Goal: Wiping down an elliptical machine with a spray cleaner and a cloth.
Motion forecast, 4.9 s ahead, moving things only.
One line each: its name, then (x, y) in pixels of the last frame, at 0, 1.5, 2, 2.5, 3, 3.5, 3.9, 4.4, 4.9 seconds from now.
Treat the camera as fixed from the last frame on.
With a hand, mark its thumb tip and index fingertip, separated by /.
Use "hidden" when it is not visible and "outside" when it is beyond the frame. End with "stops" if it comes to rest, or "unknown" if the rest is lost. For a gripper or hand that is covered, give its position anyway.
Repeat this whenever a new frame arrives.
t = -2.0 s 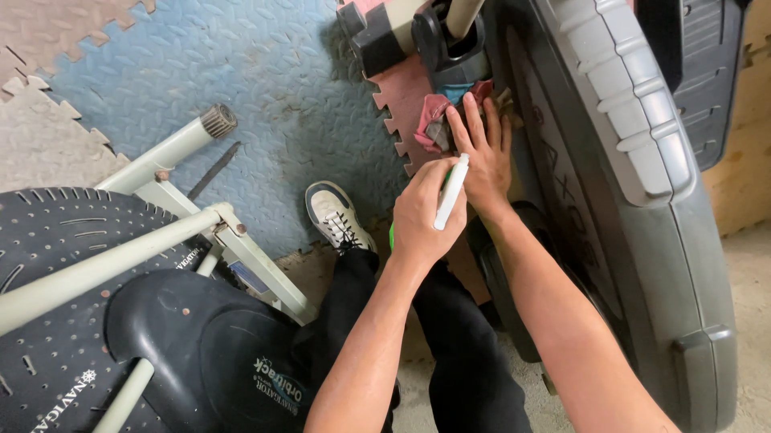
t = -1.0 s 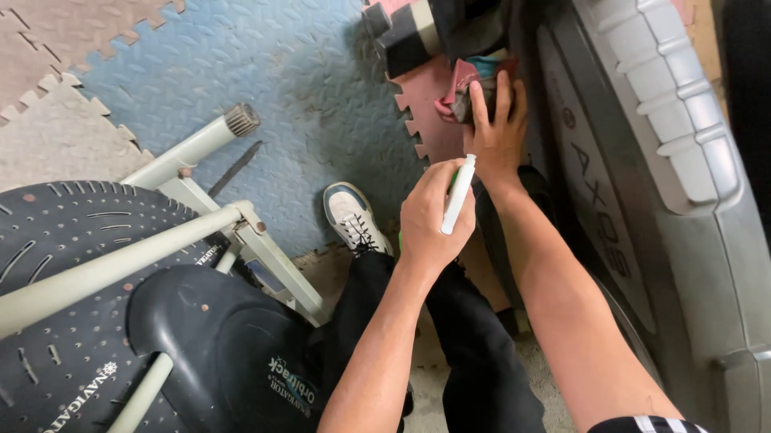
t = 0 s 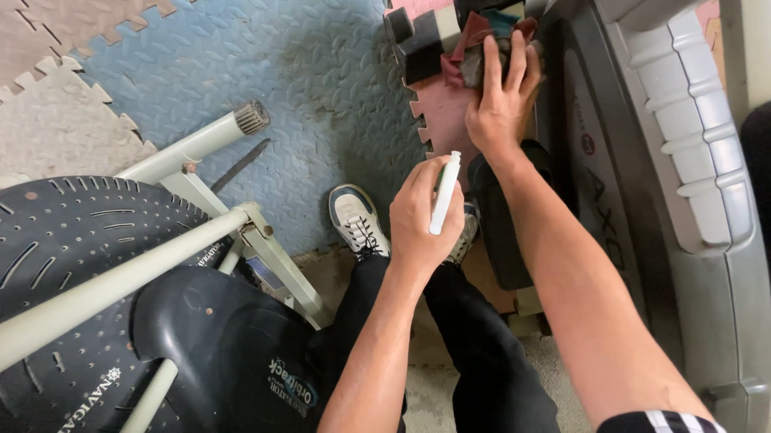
green spray bottle with white trigger head: (436, 207) (439, 214) (440, 172) (391, 155) (404, 156) (485, 192) (483, 191) (492, 189) (515, 209)
red, teal and grey cloth: (488, 51) hidden (424, 57) (429, 27) (441, 41) (600, 82) (608, 104) (616, 130) (599, 115)
left hand: (451, 181)/(448, 159) (448, 187)/(445, 164) (448, 147)/(447, 123) (399, 131)/(395, 106) (411, 129)/(405, 105) (513, 160)/(516, 127) (507, 166)/(508, 130) (521, 158)/(514, 125) (552, 176)/(542, 153)
right hand: (483, 93)/(488, 40) outside (425, 86)/(412, 45) (420, 43)/(430, 14) (449, 51)/(474, 39) (574, 127)/(582, 79) (544, 41)/(545, 15) (588, 175)/(579, 139) (578, 170)/(563, 130)

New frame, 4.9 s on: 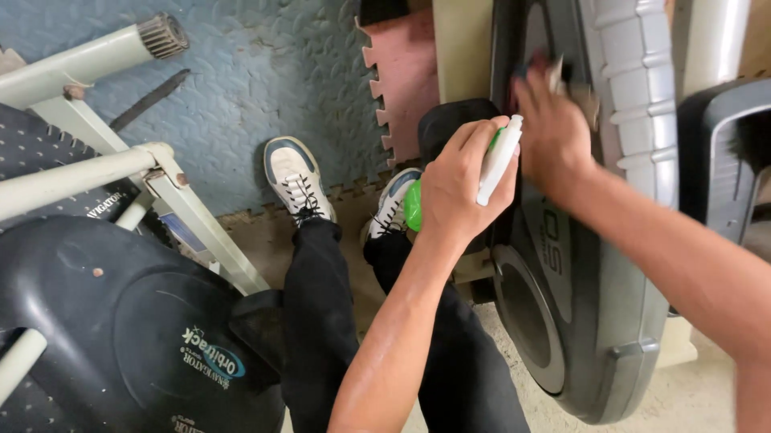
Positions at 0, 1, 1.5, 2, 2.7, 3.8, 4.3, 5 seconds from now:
green spray bottle with white trigger head: (471, 178) (403, 238) (421, 260) (427, 263) (414, 269) (401, 271) (402, 277) (441, 287)
red, teal and grey cloth: (557, 91) (541, 163) (509, 106) (459, 155) (454, 150) (411, 147) (412, 141) (483, 210)
left hand: (512, 146)/(504, 119) (425, 209)/(422, 188) (448, 240)/(438, 241) (440, 241)/(428, 217) (427, 244)/(421, 222) (413, 246)/(409, 227) (415, 253)/(408, 233) (456, 265)/(457, 248)
right hand: (530, 146)/(521, 104) (524, 192)/(518, 164) (514, 120)/(524, 97) (445, 181)/(447, 153) (450, 169)/(451, 142) (410, 179)/(412, 171) (414, 174)/(411, 161) (485, 206)/(496, 199)

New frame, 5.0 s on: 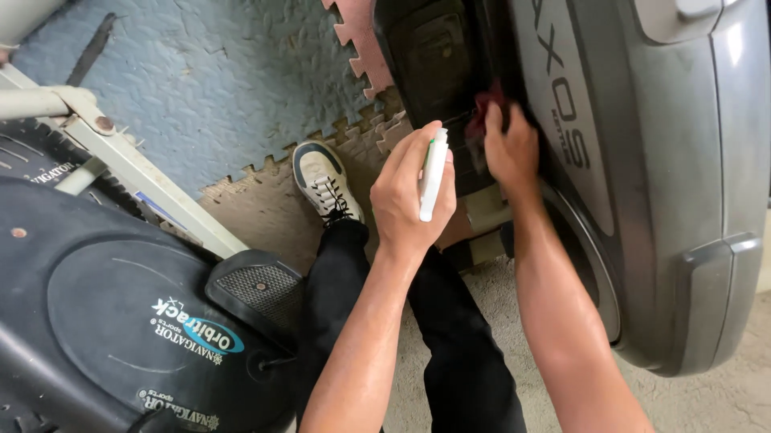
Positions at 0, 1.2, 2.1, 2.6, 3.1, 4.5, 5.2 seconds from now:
green spray bottle with white trigger head: (425, 185) (442, 188) (390, 183) (392, 180) (397, 184) (400, 196) (401, 187)
red, teal and grey cloth: (490, 112) (483, 68) (431, 63) (436, 70) (435, 77) (427, 81) (429, 93)
left hand: (440, 151)/(436, 125) (462, 160)/(461, 135) (408, 150)/(404, 123) (411, 146)/(405, 119) (418, 149)/(412, 123) (425, 164)/(423, 135) (424, 156)/(421, 129)
right hand: (490, 103)/(508, 96) (475, 95)/(502, 57) (424, 97)/(417, 63) (431, 97)/(430, 58) (423, 112)/(438, 69) (434, 99)/(436, 63) (432, 117)/(444, 83)

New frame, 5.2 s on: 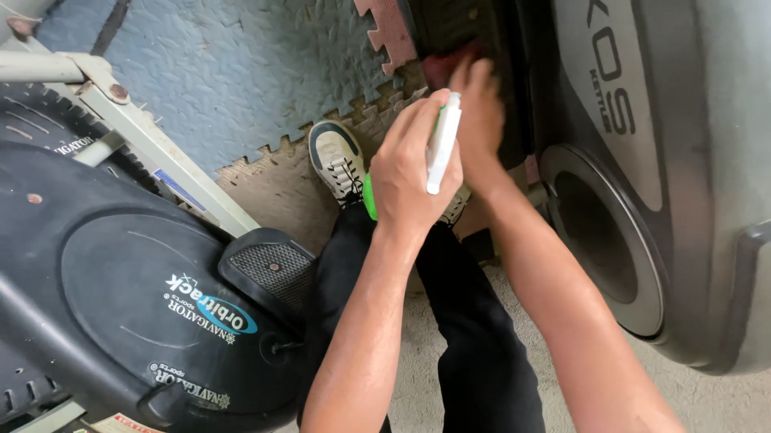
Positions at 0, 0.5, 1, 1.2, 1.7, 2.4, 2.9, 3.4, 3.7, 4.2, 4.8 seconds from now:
green spray bottle with white trigger head: (422, 160) (418, 159) (416, 158) (421, 155) (419, 150) (432, 151) (427, 158) (426, 159) (429, 161) (441, 176) (482, 213)
red, teal and grey cloth: (452, 69) (454, 72) (480, 61) (465, 62) (468, 118) (492, 128) (442, 71) (488, 104) (455, 43) (502, 117) (502, 150)
left hand: (448, 125)/(444, 93) (439, 124)/(435, 92) (436, 124)/(434, 92) (442, 119)/(438, 86) (437, 118)/(433, 84) (455, 123)/(453, 89) (450, 133)/(449, 98) (451, 137)/(448, 98) (453, 133)/(456, 101) (469, 158)/(473, 123) (509, 191)/(518, 162)
right hand: (454, 95)/(468, 57) (446, 87)/(469, 49) (479, 86)/(497, 40) (473, 94)/(482, 51) (440, 156)/(439, 127) (490, 174)/(487, 133) (433, 104)/(454, 58) (462, 151)/(482, 115) (444, 49)/(473, 1) (486, 154)/(496, 118) (480, 185)/(493, 151)

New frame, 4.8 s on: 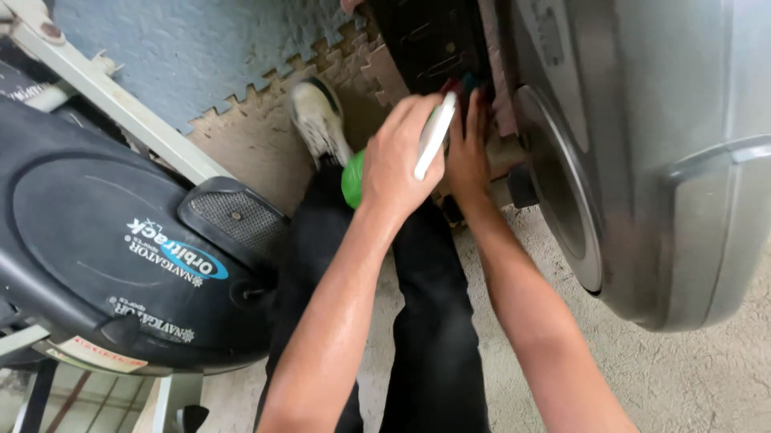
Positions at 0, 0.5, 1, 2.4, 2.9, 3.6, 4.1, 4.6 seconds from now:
green spray bottle with white trigger head: (405, 155) (389, 162) (386, 151) (388, 163) (397, 152) (415, 156) (441, 160) (440, 160)
red, teal and grey cloth: (465, 96) (435, 49) (443, 54) (467, 105) (471, 6) (485, 29) (496, 118) (502, 112)
left hand: (435, 132)/(441, 98) (404, 146)/(405, 117) (399, 128)/(396, 104) (413, 141)/(415, 115) (421, 134)/(422, 101) (437, 139)/(444, 108) (461, 148)/(473, 116) (461, 154)/(477, 119)
right hand: (444, 136)/(455, 98) (439, 64)/(426, 25) (422, 94)/(446, 44) (454, 140)/(476, 104) (477, 9)/outside (484, 54)/(510, 15) (454, 156)/(488, 123) (466, 134)/(497, 105)

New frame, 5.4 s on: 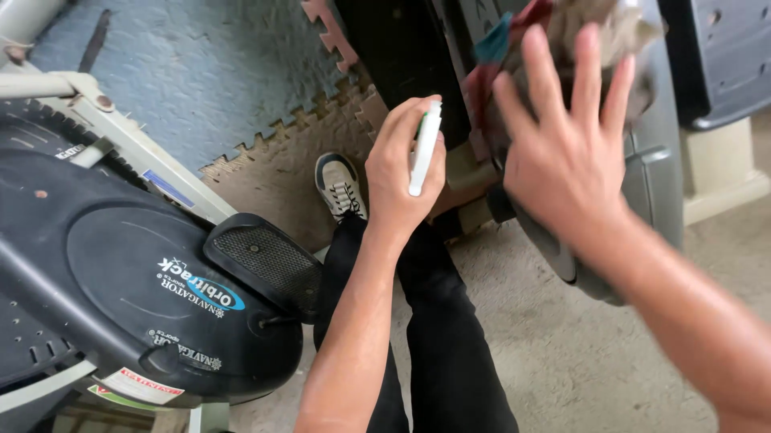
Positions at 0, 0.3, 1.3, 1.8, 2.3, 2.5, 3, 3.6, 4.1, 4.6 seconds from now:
green spray bottle with white trigger head: (416, 159) (400, 155) (673, 194) (750, 169) (731, 259) (744, 336) (744, 401) (631, 352) (614, 347) (604, 349)
red, teal and grey cloth: (557, 54) (595, 93) (696, 197) (697, 229) (638, 263) (630, 276) (614, 282) (561, 263) (535, 252) (511, 241)
left hand: (434, 134)/(434, 100) (418, 127)/(413, 90) (698, 182)/(720, 143) (753, 169)/outside (708, 265)/(753, 252) (723, 334)/(759, 328) (735, 395)/(744, 385) (622, 354)/(622, 343) (596, 343)/(595, 332) (586, 340)/(586, 332)
right hand: (524, 127)/(505, 81) outside (640, 237)/(693, 203) (667, 193)/(706, 191) (621, 224)/(659, 242) (642, 272)/(639, 289) (626, 279)/(602, 295) (566, 266)/(555, 258) (514, 227)/(507, 205) (512, 244)/(530, 212)

